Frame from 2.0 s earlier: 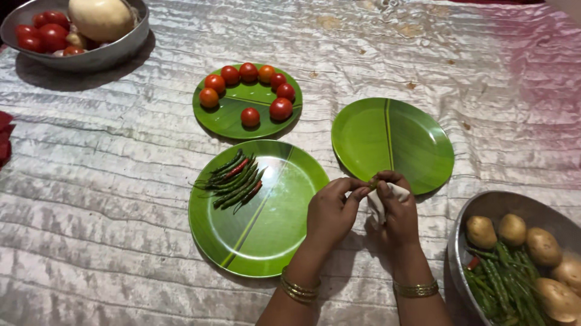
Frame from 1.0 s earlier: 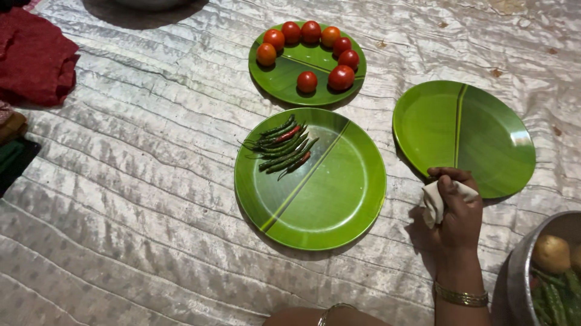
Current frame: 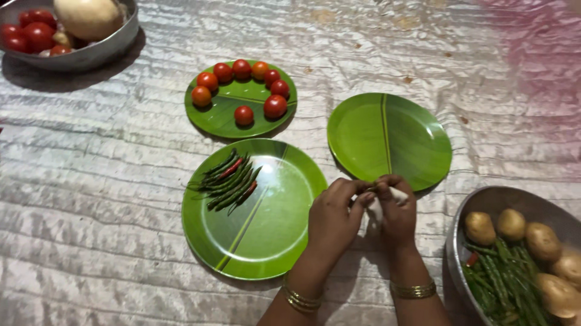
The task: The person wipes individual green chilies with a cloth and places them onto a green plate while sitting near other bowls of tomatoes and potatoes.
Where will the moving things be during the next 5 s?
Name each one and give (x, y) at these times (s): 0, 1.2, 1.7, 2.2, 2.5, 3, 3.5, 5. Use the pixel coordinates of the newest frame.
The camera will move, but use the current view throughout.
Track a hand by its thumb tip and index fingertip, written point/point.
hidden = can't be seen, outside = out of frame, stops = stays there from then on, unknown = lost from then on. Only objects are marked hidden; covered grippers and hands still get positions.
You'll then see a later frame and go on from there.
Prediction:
white cloth: (381, 199) (387, 200) (383, 216) (408, 212) (373, 234) (413, 212) (403, 209) (267, 186)
slender olive-green chili: (368, 187) (378, 181) (390, 191) (378, 188) (404, 214) (386, 181) (388, 185) (238, 200)
left hand: (370, 194)/(367, 187) (360, 183)/(356, 190) (364, 185)/(367, 197) (349, 186)/(344, 208) (367, 197)/(368, 216) (357, 180)/(355, 199) (364, 185)/(357, 191) (321, 188)/(315, 166)
right hand: (382, 186)/(381, 184) (402, 178)/(391, 179) (387, 195)/(367, 187) (440, 194)/(412, 174) (384, 215)/(375, 206) (450, 188)/(421, 178) (425, 180)/(409, 181) (255, 190)/(259, 186)

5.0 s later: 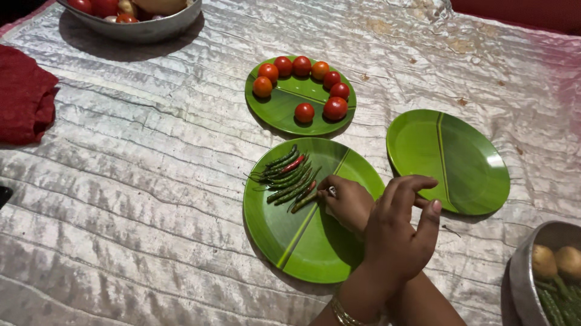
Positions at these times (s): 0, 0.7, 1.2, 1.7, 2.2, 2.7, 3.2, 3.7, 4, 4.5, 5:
white cloth: (332, 191) (386, 215) (440, 240) (425, 208) (354, 188) (401, 205) (420, 197) (414, 191) (412, 196) (412, 205) (395, 206)
slender olive-green chili: (305, 201) (317, 206) stops
thick green chili: hidden hidden hidden hidden outside (407, 201) (417, 183) (414, 180) (410, 180) (409, 199) (411, 227)
left hand: (436, 204)/(431, 181) (403, 189)/(392, 171) (437, 221)/(431, 209) (410, 193)/(400, 186) (347, 182)/(367, 168) (379, 197)/(381, 177) (403, 199)/(415, 175) (413, 198)/(413, 185) (410, 198)/(413, 191) (405, 199)/(414, 196) (390, 204)/(391, 187)
right hand: (320, 193)/(322, 190) (349, 177)/(346, 168) (462, 223)/(447, 211) (577, 317)/outside outside (431, 219)/(426, 221) (428, 201)/(423, 212) (416, 216)/(413, 206) (418, 222)/(419, 217) (422, 241)/(429, 240) (437, 241)/(440, 239)

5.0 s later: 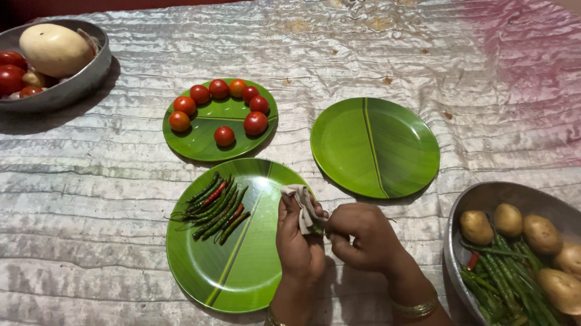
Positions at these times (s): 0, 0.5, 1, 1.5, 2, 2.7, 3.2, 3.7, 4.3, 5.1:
white cloth: (304, 208) (336, 214) (334, 216) (334, 209) (336, 215) (336, 214) (344, 218) (331, 207) (314, 206) (308, 217)
thick green chili: (317, 227) (350, 204) (343, 208) (348, 200) (351, 205) (352, 202) (365, 195) (380, 177) (311, 195) (338, 252)
left hand: (298, 208)/(297, 190) (326, 199)/(340, 197) (314, 198)/(348, 199) (348, 206)/(347, 203) (354, 216)/(353, 213) (356, 209)/(350, 205) (357, 210)/(354, 209) (309, 200)/(328, 192) (294, 200)/(312, 183) (286, 196)/(316, 198)
right hand: (337, 238)/(340, 235) (362, 193)/(357, 190) (355, 193)/(350, 186) (356, 193)/(352, 184) (364, 202)/(347, 196) (362, 194)/(354, 191) (388, 187)/(379, 180) (393, 187)/(398, 177) (323, 220)/(320, 208) (356, 243)/(351, 241)

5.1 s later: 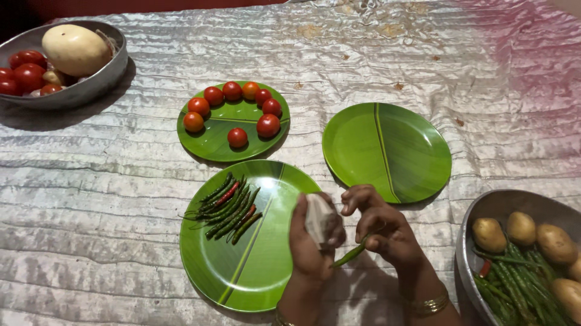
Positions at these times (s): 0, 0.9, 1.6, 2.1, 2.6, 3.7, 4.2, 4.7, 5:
white cloth: (320, 219) (344, 217) (366, 230) (341, 213) (312, 216) (298, 224) (310, 221) (314, 219) (334, 220)
thick green chili: (350, 254) (370, 225) (365, 202) (383, 188) (314, 202) (320, 247) (336, 239) (372, 211) (389, 197)
left hand: (298, 198)/(328, 201) (315, 200)/(345, 193) (364, 209)/(366, 195) (325, 198)/(331, 185) (308, 199)/(311, 188) (273, 204)/(298, 202) (290, 197)/(311, 202) (310, 197)/(322, 205) (362, 213)/(361, 201)
right hand: (370, 247)/(364, 244) (386, 206)/(378, 206) (370, 192)/(369, 196) (412, 182)/(407, 178) (328, 220)/(329, 208) (336, 264)/(340, 251) (350, 241)/(361, 235) (368, 216)/(373, 209) (396, 201)/(395, 192)

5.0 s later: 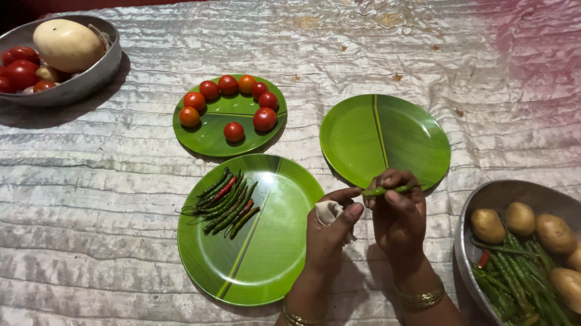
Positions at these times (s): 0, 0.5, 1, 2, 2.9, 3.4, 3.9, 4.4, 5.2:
white cloth: (330, 215) (329, 214) (329, 216) (326, 207) (313, 208) (310, 200) (317, 208) (358, 233) (361, 232)
thick green chili: (385, 190) (377, 196) (375, 198) (379, 195) (321, 197) (306, 197) (306, 203) (358, 198) (383, 192)
left hand: (358, 207)/(357, 194) (356, 205)/(357, 200) (354, 206)/(354, 200) (310, 193)/(312, 181) (289, 199)/(296, 179) (293, 198)/(298, 176) (301, 195)/(304, 178) (364, 212)/(375, 208) (367, 210)/(375, 224)
right hand: (392, 194)/(391, 186) (382, 202)/(382, 192) (377, 205)/(377, 195) (364, 200)/(363, 187) (328, 214)/(333, 199) (326, 216)/(322, 205) (347, 219)/(347, 212) (368, 200)/(357, 203) (408, 169)/(394, 170)

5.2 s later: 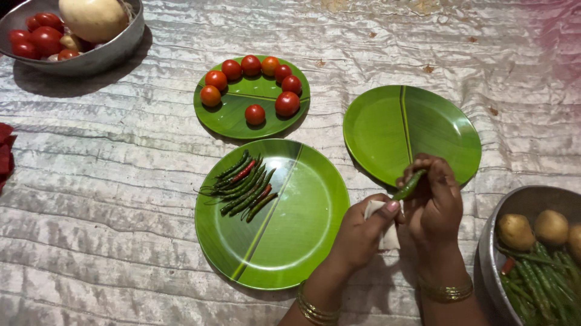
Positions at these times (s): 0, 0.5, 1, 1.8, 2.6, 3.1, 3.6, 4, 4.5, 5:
white cloth: (383, 225) (373, 220) (386, 225) (386, 225) (363, 227) (321, 192) (325, 197) (324, 195) (343, 202) (342, 203)
thick green chili: (409, 186) (414, 149) (296, 203) (272, 203) (266, 207) stops
red chili: (507, 266) (507, 266) (507, 266) (507, 266) (507, 266) (507, 266) (491, 260) (473, 254) (443, 244) (350, 211)
left hand: (392, 203)/(398, 217) (379, 197)/(388, 209) (391, 198)/(405, 216) (391, 200)/(403, 225) (374, 218)/(379, 210) (309, 186)/(298, 157) (317, 187)/(299, 158) (315, 189)/(297, 159) (325, 185)/(309, 157) (310, 182)/(322, 154)
right hand: (440, 163)/(425, 164) (412, 165)/(400, 162) (312, 220)/(316, 201) (287, 237)/(278, 210) (308, 215)/(304, 195) (370, 171)/(374, 168) (509, 255)/(509, 238) (510, 258)/(503, 252) (482, 226)/(478, 217) (362, 195)/(360, 189)

